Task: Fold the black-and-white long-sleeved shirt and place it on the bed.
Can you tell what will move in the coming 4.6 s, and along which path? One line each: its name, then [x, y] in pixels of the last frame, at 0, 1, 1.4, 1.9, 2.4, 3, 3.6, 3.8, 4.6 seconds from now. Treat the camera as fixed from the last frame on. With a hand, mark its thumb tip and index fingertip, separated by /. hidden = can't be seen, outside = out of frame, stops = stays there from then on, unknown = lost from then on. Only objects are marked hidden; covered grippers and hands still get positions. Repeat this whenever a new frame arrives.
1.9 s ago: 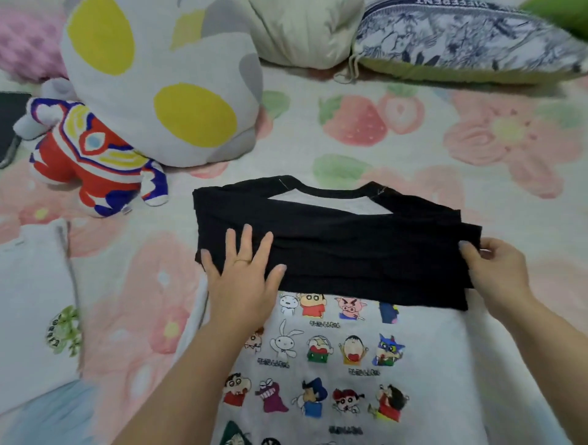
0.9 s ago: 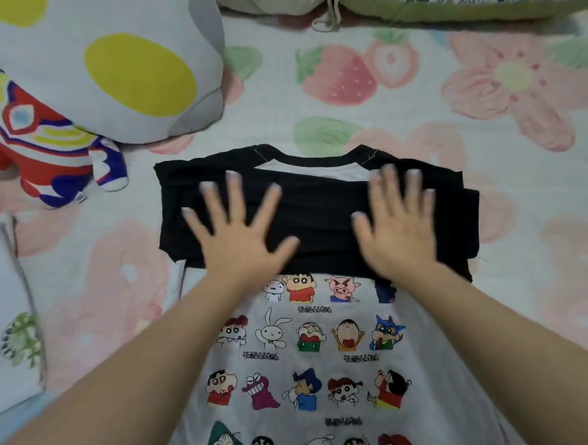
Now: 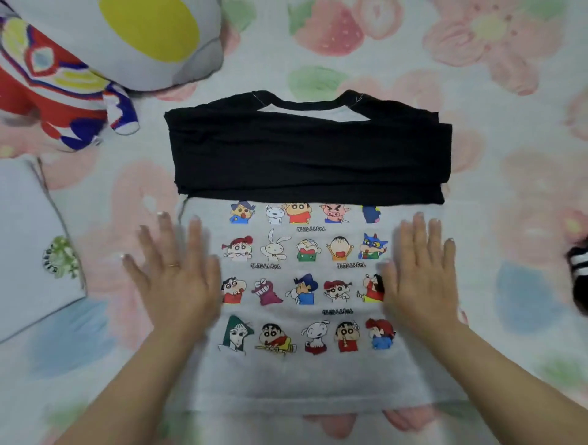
black-and-white long-sleeved shirt: [310, 252] [318, 209] [321, 157] [308, 153] [307, 148] [306, 258] [207, 270] [198, 264] [218, 264]
left hand: [215, 256]/[196, 221] [179, 215]/[176, 211] [218, 100]/[187, 85] [207, 145]/[171, 110] [198, 140]/[187, 144] [204, 273]/[172, 242] [177, 263]/[177, 219] [180, 282]/[165, 234] [205, 250]/[160, 244]
right hand: [387, 258]/[406, 225] [468, 220]/[479, 227] [418, 96]/[426, 98] [421, 148]/[451, 134] [426, 144]/[434, 142] [410, 244]/[426, 235] [259, 277]/[274, 240] [257, 280]/[265, 238] [267, 257]/[303, 240]

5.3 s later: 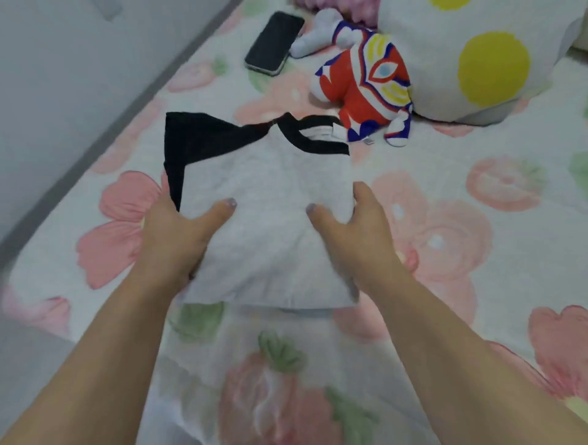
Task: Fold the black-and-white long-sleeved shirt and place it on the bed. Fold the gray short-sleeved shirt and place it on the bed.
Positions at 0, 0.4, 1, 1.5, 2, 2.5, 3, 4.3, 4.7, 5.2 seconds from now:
black-and-white long-sleeved shirt: [265, 216] [241, 201] [293, 230] stops
left hand: [232, 197]/[216, 186] [257, 223]/[237, 192] [434, 395]/[406, 342] outside outside outside unknown
right hand: [310, 204]/[330, 198] [271, 222]/[282, 190] [539, 443]/[551, 409] outside outside outside unknown

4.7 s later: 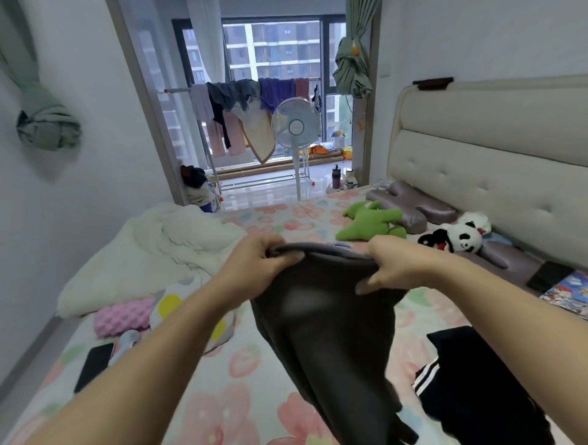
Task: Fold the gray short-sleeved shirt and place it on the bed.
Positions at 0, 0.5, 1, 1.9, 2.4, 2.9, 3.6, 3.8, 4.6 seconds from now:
gray short-sleeved shirt: [335, 335] [317, 338] [301, 362] [297, 364] [295, 403] [293, 442] [287, 439] [289, 444] [290, 429]
left hand: [300, 254]/[287, 265] [238, 259]/[236, 272] [223, 265]/[222, 289] [230, 326]/[211, 354] [239, 337]/[233, 334] outside outside outside [248, 370]/[236, 363]
right hand: [351, 290]/[366, 284] [353, 252]/[376, 263] [365, 267]/[356, 278] unknown

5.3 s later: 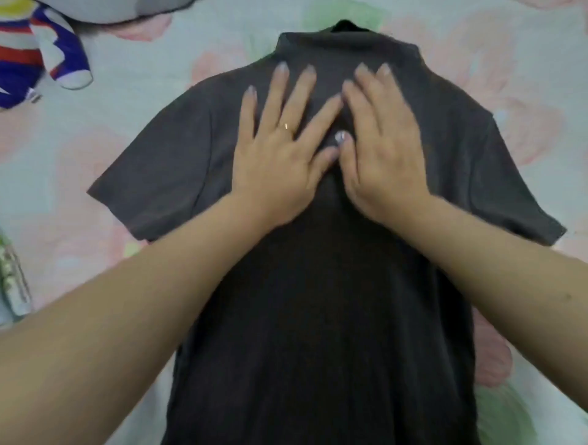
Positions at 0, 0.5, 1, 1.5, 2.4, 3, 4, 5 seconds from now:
gray short-sleeved shirt: [326, 252] [324, 253] [325, 271] [321, 294] [320, 322] [311, 325] [359, 295] [346, 275]
left hand: [330, 146]/[326, 97] [218, 377]/[166, 341] [195, 412]/[150, 388] [246, 424]/[261, 443] [193, 346]/[161, 339] [222, 385]/[210, 353] [307, 331]/[288, 280] [347, 121]/[343, 116]
right hand: [343, 134]/[355, 91] [414, 390]/[461, 361] [459, 417]/[493, 392] [305, 415]/[282, 363] [221, 265]/[217, 241] [250, 151]/[215, 173] [474, 185]/[529, 152] [335, 433]/[346, 434]

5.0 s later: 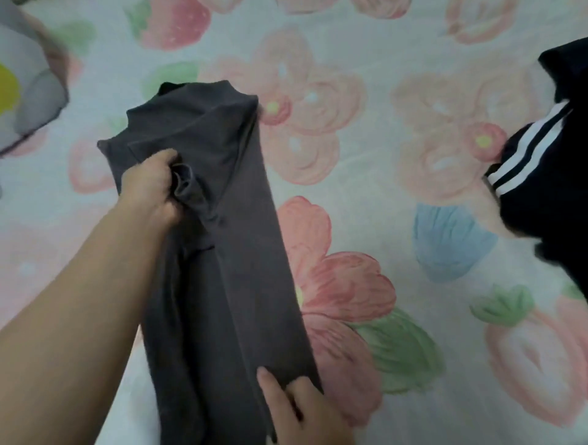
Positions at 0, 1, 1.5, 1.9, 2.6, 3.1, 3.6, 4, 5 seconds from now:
gray short-sleeved shirt: [221, 266] [199, 286] [193, 296] [154, 179] [171, 342] outside outside [163, 430] outside
left hand: [184, 150]/[189, 147] [207, 407]/[195, 381] [183, 410]/[144, 348] [55, 137]/[55, 147] [113, 346]/[140, 295] [161, 334]/[150, 328] [150, 365]/[108, 335] outside outside
right hand: [242, 402]/[257, 401] [247, 366]/[250, 345] [282, 387]/[288, 409] [234, 111]/[220, 118] [272, 305]/[275, 277] [259, 378]/[276, 371] [181, 348]/[187, 289] [220, 293]/[242, 249] outside

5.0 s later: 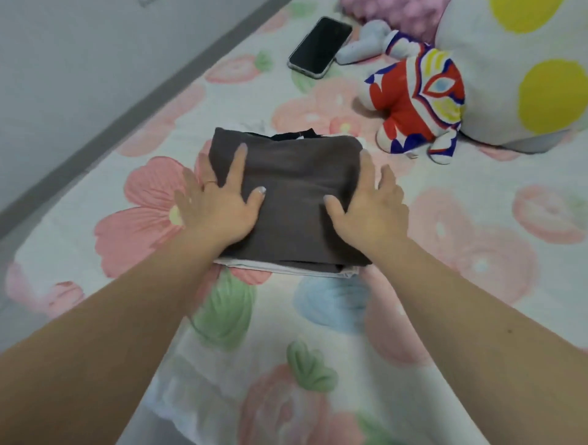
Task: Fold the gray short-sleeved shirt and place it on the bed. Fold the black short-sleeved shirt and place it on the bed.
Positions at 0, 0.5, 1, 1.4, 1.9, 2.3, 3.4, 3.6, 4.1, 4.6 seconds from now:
left hand: [261, 188]/[238, 146] [329, 244]/[306, 227] outside outside outside unknown
right hand: [327, 194]/[364, 151] [374, 236]/[379, 216] outside outside outside unknown

